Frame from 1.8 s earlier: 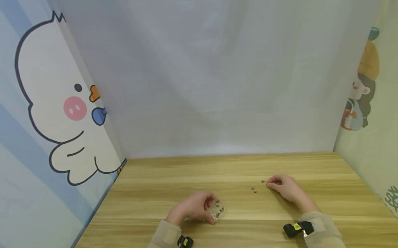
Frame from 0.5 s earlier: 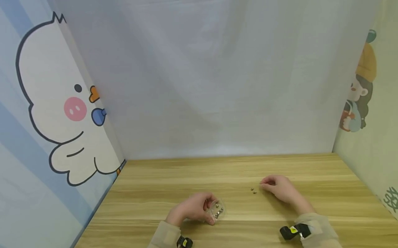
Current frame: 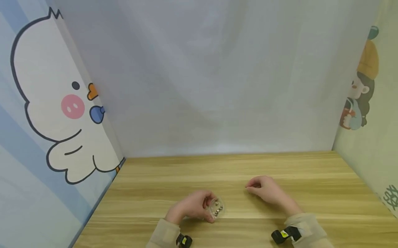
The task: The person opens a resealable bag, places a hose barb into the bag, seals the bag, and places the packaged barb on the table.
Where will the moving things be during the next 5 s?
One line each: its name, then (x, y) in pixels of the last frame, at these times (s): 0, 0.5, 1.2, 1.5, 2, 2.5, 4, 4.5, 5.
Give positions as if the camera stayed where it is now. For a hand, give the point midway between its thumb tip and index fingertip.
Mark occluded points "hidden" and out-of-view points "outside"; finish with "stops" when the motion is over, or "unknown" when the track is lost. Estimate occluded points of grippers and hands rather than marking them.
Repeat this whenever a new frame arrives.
small metal hose barb: (246, 188) (229, 197) (216, 204) (217, 203) (217, 204) hidden hidden hidden hidden
right hand: (241, 185) (226, 194) (213, 200) (214, 199) (215, 199) (220, 194) (256, 176) stops

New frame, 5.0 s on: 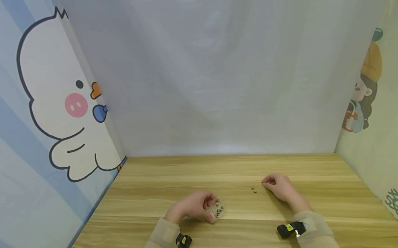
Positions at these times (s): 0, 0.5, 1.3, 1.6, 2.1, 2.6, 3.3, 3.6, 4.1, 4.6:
small metal hose barb: (263, 183) (263, 183) (264, 184) (265, 183) (264, 183) (261, 183) (245, 187) (228, 198) (218, 203) (217, 203)
right hand: (257, 180) (257, 181) (258, 180) (258, 179) (258, 179) (255, 180) (239, 185) (225, 195) (215, 200) (214, 200)

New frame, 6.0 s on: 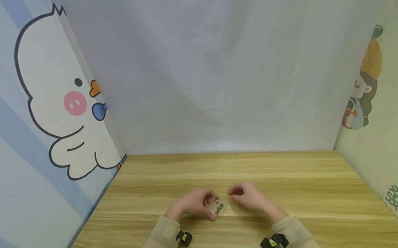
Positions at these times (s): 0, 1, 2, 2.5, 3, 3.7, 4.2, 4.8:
small metal hose barb: (255, 189) (255, 189) (255, 189) (254, 190) (254, 190) (254, 191) (253, 191) (245, 194)
right hand: (225, 193) (251, 183) (249, 186) (249, 186) (249, 187) (250, 187) (249, 188) (241, 192)

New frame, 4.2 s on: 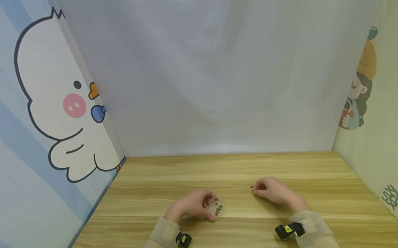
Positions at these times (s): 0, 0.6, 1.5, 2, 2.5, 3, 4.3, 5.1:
small metal hose barb: (252, 192) (244, 195) (225, 200) (217, 201) (216, 201) hidden hidden hidden
right hand: (248, 189) (240, 193) (223, 197) (214, 198) (214, 197) (214, 197) (242, 178) (245, 183)

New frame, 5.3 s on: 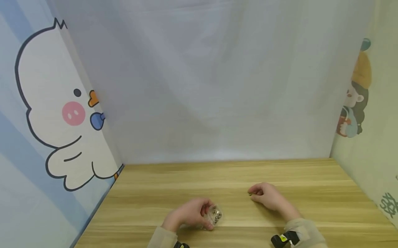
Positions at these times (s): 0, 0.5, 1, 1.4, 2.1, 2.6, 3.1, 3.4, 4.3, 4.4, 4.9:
small metal hose barb: (251, 195) (250, 195) (250, 195) (249, 195) (250, 195) (249, 196) (244, 197) (235, 201) (215, 210) (216, 210) hidden
right hand: (244, 191) (243, 191) (244, 191) (244, 192) (244, 192) (244, 192) (239, 194) (231, 198) (212, 206) (212, 206) (217, 208)

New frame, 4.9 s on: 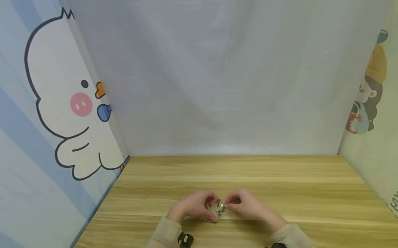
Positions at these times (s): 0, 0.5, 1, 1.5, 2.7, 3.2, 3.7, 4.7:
clear resealable plastic bag: (217, 210) (217, 210) (216, 210) (215, 210) (231, 207) (230, 203) (233, 198) (237, 192)
left hand: (214, 207) (214, 206) (214, 205) (215, 199) (224, 184) (223, 183) (222, 179) (225, 175)
right hand: (222, 202) (221, 210) (216, 214) (221, 212) (243, 186) (242, 187) (245, 182) (247, 176)

